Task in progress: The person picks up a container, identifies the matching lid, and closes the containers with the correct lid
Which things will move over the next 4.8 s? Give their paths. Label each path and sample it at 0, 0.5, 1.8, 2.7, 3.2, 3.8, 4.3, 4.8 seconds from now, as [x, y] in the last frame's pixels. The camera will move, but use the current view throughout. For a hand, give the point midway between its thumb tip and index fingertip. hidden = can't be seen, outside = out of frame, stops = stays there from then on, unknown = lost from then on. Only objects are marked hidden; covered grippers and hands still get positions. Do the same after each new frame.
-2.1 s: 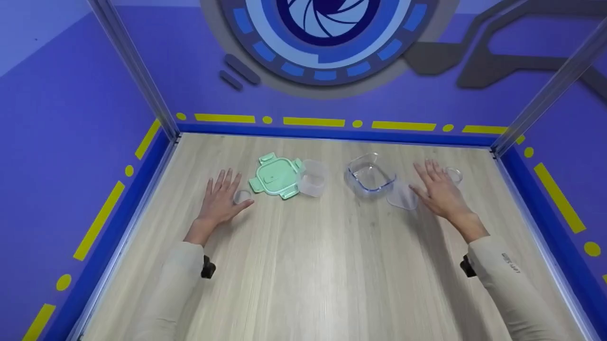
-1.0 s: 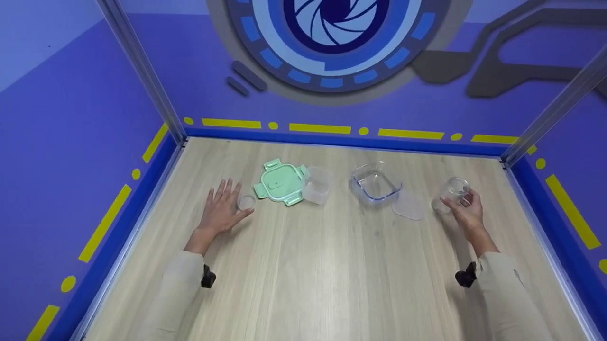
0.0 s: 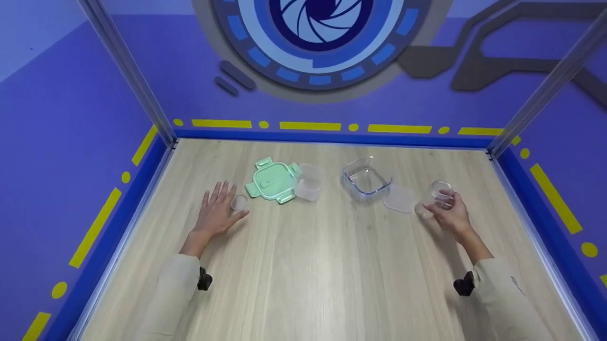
clear cylindrical jar: [433, 199] [403, 204] [342, 204] stops
small round translucent lid: [240, 203] [240, 203] [240, 203] [240, 201] [242, 198] [272, 188] [306, 193] [316, 193]
right hand: [436, 201] [407, 204] [346, 206] stops

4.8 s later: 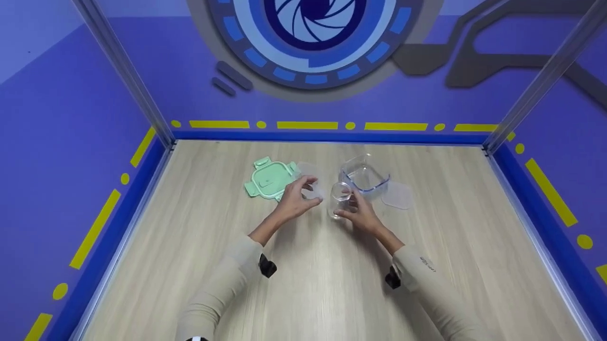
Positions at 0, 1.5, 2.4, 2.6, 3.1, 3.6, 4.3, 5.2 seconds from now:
small round translucent lid: [314, 190] [339, 190] stops
left hand: [322, 193] [342, 192] stops

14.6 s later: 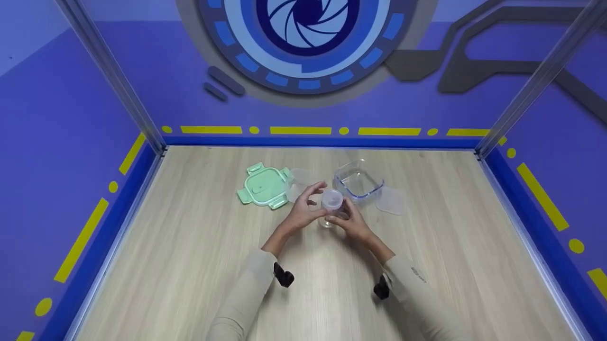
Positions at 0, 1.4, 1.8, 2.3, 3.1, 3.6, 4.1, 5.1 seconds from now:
clear cylindrical jar: [329, 210] [329, 211] [330, 211] [330, 211] [328, 212] [327, 213] [327, 216] [384, 226]
small round translucent lid: [332, 199] [332, 199] [332, 199] [331, 199] [329, 199] [329, 201] [329, 203] [390, 215]
left hand: [331, 200] [336, 203] [338, 202] [338, 203] [337, 202] [336, 205] [335, 207] [280, 204]
right hand: [334, 210] [333, 210] [334, 211] [333, 210] [330, 212] [330, 213] [330, 216] [386, 228]

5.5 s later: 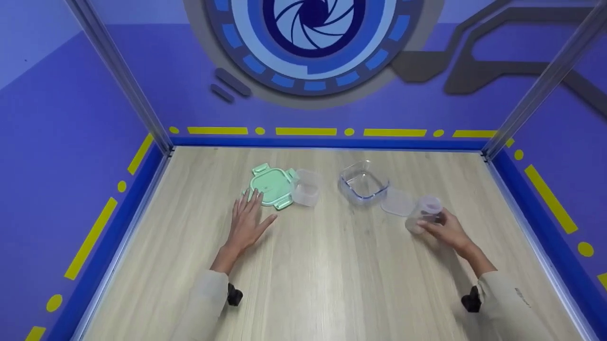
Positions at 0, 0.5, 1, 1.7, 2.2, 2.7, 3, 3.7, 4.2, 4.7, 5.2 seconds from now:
clear cylindrical jar: [423, 217] [450, 194] [446, 186] stops
small round translucent lid: [431, 206] [459, 185] [454, 177] stops
square glass container: [363, 184] [363, 184] [363, 184] [363, 184] [363, 184] [363, 184] [363, 184] [363, 183] [359, 185] [344, 205] [341, 214]
right hand: [425, 217] [450, 199] [452, 191] [454, 209] [430, 220] [406, 219] [398, 206] [378, 197] [379, 194] [368, 206] [365, 212]

